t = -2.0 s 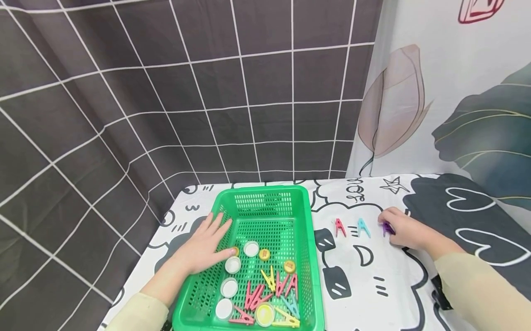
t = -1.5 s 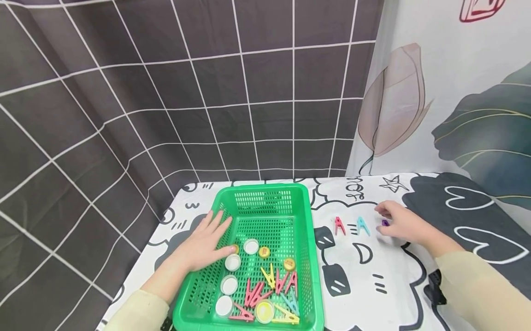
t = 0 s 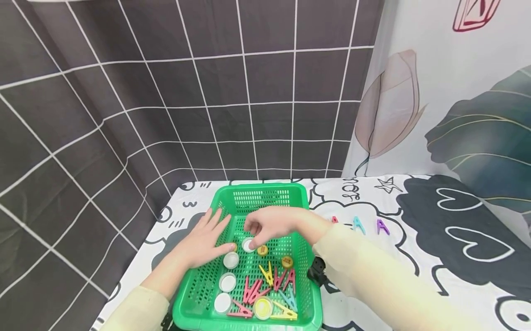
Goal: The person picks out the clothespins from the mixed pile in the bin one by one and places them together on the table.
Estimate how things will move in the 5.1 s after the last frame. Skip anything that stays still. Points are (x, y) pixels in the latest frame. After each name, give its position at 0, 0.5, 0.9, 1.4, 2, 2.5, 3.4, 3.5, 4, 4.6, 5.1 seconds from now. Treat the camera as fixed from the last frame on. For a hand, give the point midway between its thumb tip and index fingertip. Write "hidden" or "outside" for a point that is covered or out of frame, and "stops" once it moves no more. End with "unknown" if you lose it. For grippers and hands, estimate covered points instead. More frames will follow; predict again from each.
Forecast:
yellow clothespin: (267, 274) (267, 274) (267, 274) (267, 274) (267, 277) (255, 276) (253, 274) (251, 272) (247, 260) (246, 242) (278, 232)
right hand: (251, 242) (243, 262) (254, 275) (255, 277) (257, 277) (249, 272) (259, 272) (257, 271) (255, 257) (256, 244) (288, 233)

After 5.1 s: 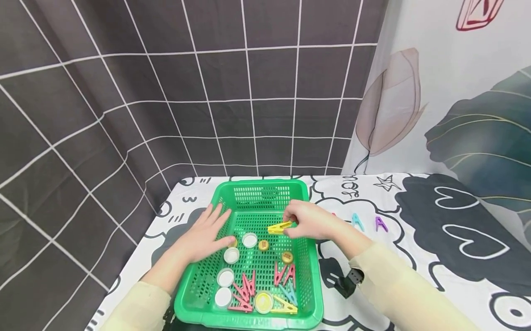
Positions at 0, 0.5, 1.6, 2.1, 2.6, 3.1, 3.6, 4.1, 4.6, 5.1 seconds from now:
yellow clothespin: (280, 228) (302, 218) (357, 209) (392, 206) (401, 215) (402, 225) stops
right hand: (289, 230) (311, 221) (369, 212) (401, 213) (409, 223) (410, 234) (412, 235) (412, 211) (367, 192) (303, 208)

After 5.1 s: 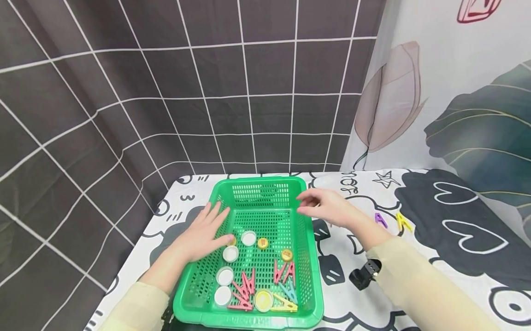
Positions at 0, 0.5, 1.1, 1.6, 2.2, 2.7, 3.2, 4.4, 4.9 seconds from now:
red clothespin: (249, 281) (249, 281) (249, 281) (249, 281) (249, 281) (249, 281) (249, 285) (251, 258) (245, 246)
right hand: (302, 206) (265, 216) (239, 242) (246, 265) (252, 278) (251, 280) (252, 281) (260, 256) (255, 246)

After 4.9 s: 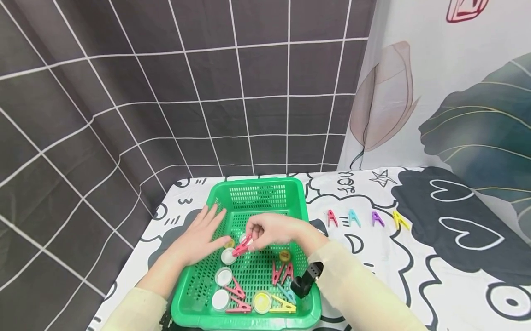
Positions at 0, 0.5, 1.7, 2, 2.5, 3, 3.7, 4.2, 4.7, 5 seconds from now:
red clothespin: (242, 246) (251, 223) (326, 215) (332, 223) (340, 236) (341, 241) (339, 242) stops
right hand: (252, 246) (261, 223) (333, 223) (340, 231) (346, 246) (344, 250) (343, 253) (343, 253) (343, 253) (346, 240)

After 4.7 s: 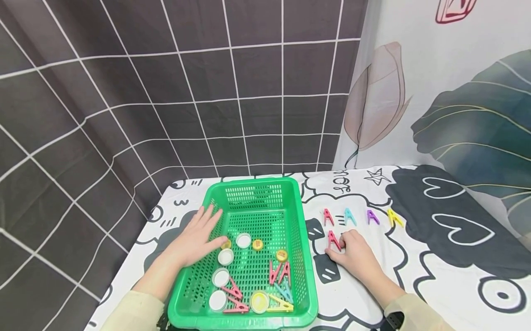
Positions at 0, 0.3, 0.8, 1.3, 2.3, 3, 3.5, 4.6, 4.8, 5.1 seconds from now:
red clothespin: (233, 291) (233, 291) (233, 291) (233, 291) (233, 291) (233, 291) (233, 291) (237, 291) (236, 285) (235, 276)
right hand: (339, 251) (341, 238) (306, 217) (253, 213) (233, 272) (236, 288) (235, 285) (224, 287) (227, 281) (220, 274)

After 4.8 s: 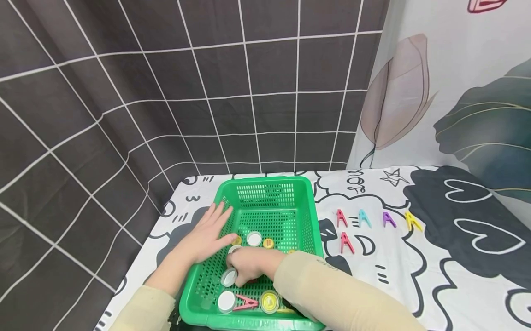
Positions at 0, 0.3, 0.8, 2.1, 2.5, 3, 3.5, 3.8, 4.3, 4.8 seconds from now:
red clothespin: (246, 284) (245, 275) (245, 285) (237, 264) (255, 253) (281, 243) (320, 236) (340, 238) (363, 240) (374, 240)
right hand: (236, 279) (230, 272) (230, 280) (239, 252) (258, 243) (288, 233) (330, 231) (351, 234) (377, 240) (387, 241)

